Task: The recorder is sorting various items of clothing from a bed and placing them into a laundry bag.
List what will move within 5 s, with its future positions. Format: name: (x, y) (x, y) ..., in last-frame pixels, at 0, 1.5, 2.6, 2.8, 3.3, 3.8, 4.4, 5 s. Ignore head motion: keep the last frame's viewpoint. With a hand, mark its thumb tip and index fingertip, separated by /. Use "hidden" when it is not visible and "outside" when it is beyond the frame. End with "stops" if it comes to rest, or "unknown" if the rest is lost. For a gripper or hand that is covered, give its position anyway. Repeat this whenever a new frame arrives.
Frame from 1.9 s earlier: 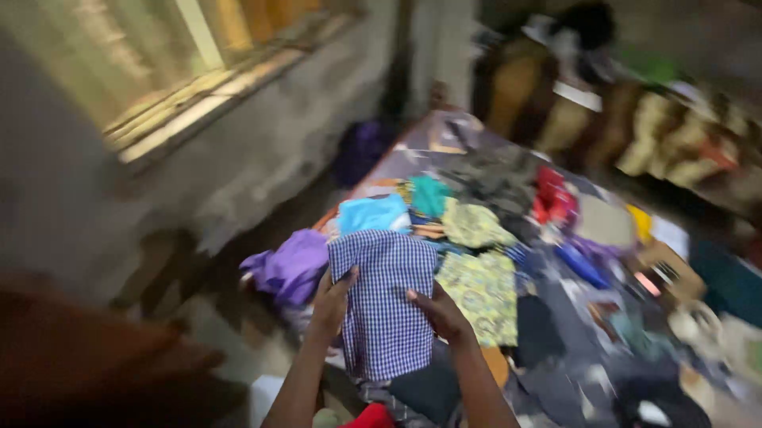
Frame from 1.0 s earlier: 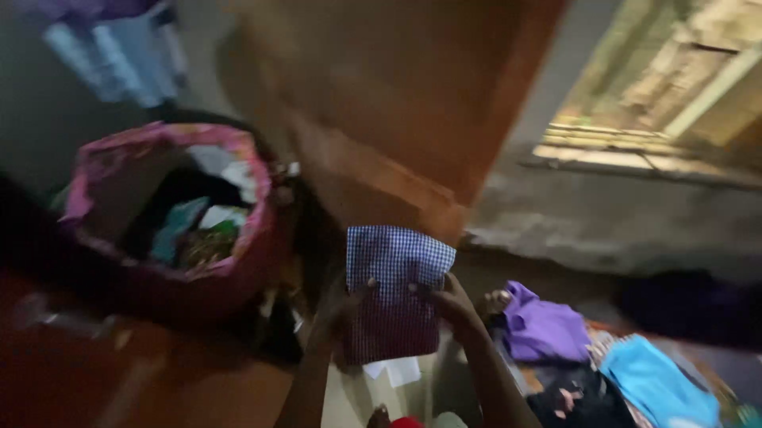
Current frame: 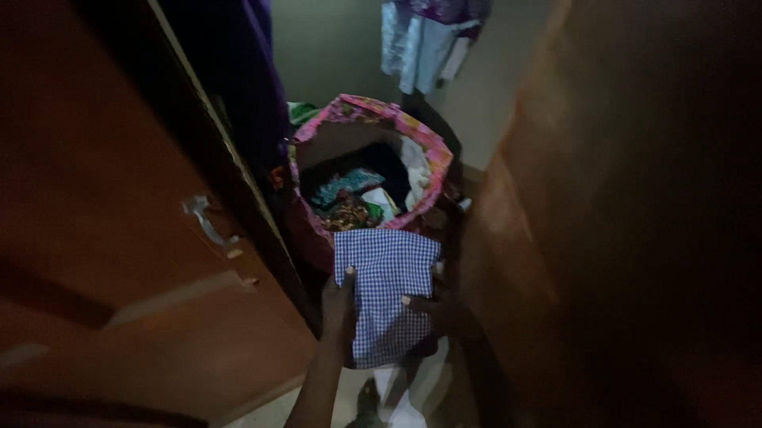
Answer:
folded blue checkered cloth: (387, 297) (387, 149) (395, 178) (393, 178) (389, 185) (381, 152) stops
left hand: (348, 266)/(354, 265) (377, 156)/(360, 146) (388, 167)/(382, 170) (389, 162)/(384, 164) (378, 176)/(367, 179) (357, 146)/(341, 144) (335, 161)/(330, 156) (323, 225)/(308, 220)
right hand: (407, 300)/(432, 270) (394, 143)/(393, 138) (396, 113)/(391, 112) (396, 113)/(392, 113) (397, 122)/(391, 124) (390, 120)/(383, 128) (355, 143)/(350, 149) (333, 178)/(322, 186)

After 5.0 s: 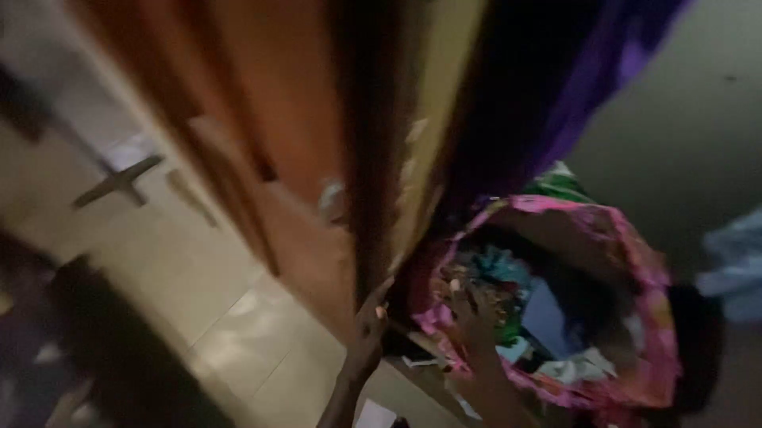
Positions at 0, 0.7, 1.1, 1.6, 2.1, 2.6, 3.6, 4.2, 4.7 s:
left hand: (382, 304)/(390, 281) outside/(105, 401) outside outside outside outside outside outside outside
right hand: (451, 280)/(443, 270) (153, 385)/(150, 363) outside outside outside outside outside outside outside

